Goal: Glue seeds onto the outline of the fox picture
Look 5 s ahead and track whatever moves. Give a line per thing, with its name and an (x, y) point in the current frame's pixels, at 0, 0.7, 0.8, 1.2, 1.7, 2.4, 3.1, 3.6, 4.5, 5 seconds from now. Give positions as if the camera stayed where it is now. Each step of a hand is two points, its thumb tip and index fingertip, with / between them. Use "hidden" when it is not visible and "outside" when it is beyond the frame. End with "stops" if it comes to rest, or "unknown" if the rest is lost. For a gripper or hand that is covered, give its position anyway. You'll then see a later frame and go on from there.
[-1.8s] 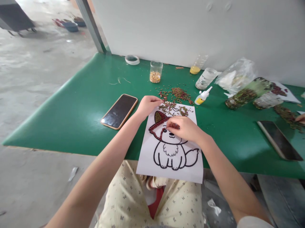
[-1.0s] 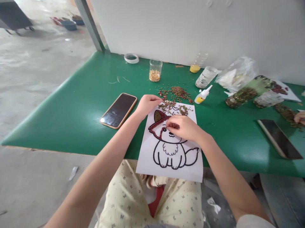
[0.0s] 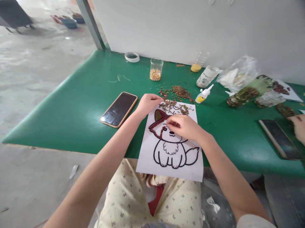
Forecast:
left hand: (164, 100)/(164, 102) (164, 100)/(164, 102) (164, 100)/(164, 102) (164, 100)/(164, 102) (170, 108)/(173, 111) (176, 115)/(177, 114) (176, 115)/(177, 115) (176, 114)/(176, 114) stops
right hand: (169, 125)/(168, 127) (169, 126)/(168, 127) (170, 125)/(169, 127) (172, 123)/(171, 126) (178, 112)/(177, 115) (178, 111)/(177, 114) (179, 112)/(178, 114) (180, 109)/(180, 112) (178, 111)/(174, 108) (177, 112)/(173, 111)

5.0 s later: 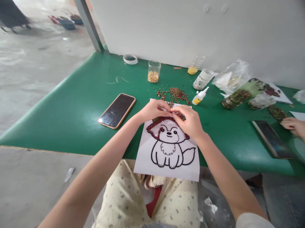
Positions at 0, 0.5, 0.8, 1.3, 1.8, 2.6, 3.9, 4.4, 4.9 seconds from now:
left hand: (172, 115)/(172, 114) (172, 116)/(173, 115) (172, 116)/(173, 115) (162, 111)/(172, 108) (153, 100)/(157, 96) (155, 99)/(159, 98) (159, 97)/(157, 100) (162, 100)/(155, 103) (165, 103)/(162, 105)
right hand: (174, 114)/(171, 113) (173, 114)/(170, 114) (174, 113)/(171, 114) (175, 116)/(173, 116) (166, 127)/(165, 128) (167, 128)/(166, 130) (167, 128)/(165, 131) (166, 129)/(165, 131) (172, 112)/(170, 115)

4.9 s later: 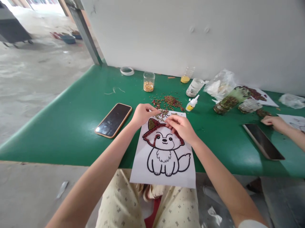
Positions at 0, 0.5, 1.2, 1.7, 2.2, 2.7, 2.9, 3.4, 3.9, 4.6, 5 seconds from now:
left hand: (160, 111)/(158, 113) (162, 113)/(163, 116) (146, 104)/(146, 104) (147, 107)/(147, 104) (144, 106)/(146, 102) (142, 106)/(146, 99) (140, 107)/(147, 97) (144, 104)/(146, 101) (148, 104)/(146, 105) (143, 104)/(147, 99) (137, 104)/(140, 94)
right hand: (167, 120)/(165, 123) (169, 118)/(171, 121) (178, 111)/(179, 114) (181, 108)/(184, 114) (190, 103)/(188, 108) (214, 98)/(208, 104) (212, 101)/(213, 99) (216, 100)/(210, 101) (210, 102)/(208, 102) (194, 102)/(194, 101) (187, 103)/(192, 103)

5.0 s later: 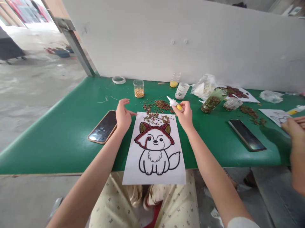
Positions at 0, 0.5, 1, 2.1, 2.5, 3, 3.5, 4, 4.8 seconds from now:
small white glue bottle with yellow label: (176, 106) (168, 111) (172, 105) (184, 105) stops
left hand: (128, 110)/(130, 101) (144, 114)/(149, 109) (139, 109)/(146, 108) (139, 115)/(137, 114) (135, 112)/(139, 115) (138, 110)/(140, 114) (142, 110)/(147, 113) (146, 113)/(153, 116) (145, 112)/(151, 113)
right hand: (173, 106)/(179, 106) (168, 113)/(169, 109) (173, 102)/(176, 104) (186, 104)/(192, 97) (174, 115)/(172, 116) (172, 117)/(171, 117) (172, 114)/(171, 116) (152, 120)/(152, 123) (159, 116)/(158, 119)

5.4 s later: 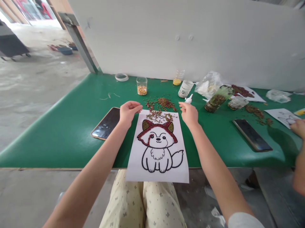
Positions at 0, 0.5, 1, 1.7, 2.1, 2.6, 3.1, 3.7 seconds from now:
left hand: (144, 106)/(139, 105) (140, 105)/(139, 104) (137, 104)/(139, 105) (138, 106)/(140, 107) stops
right hand: (182, 108)/(178, 104) (174, 109)/(167, 104) (172, 107)/(170, 101) (176, 109)/(169, 103) (176, 107)/(169, 103) (174, 105)/(170, 104) (173, 104)/(171, 105) (158, 118)/(160, 121)

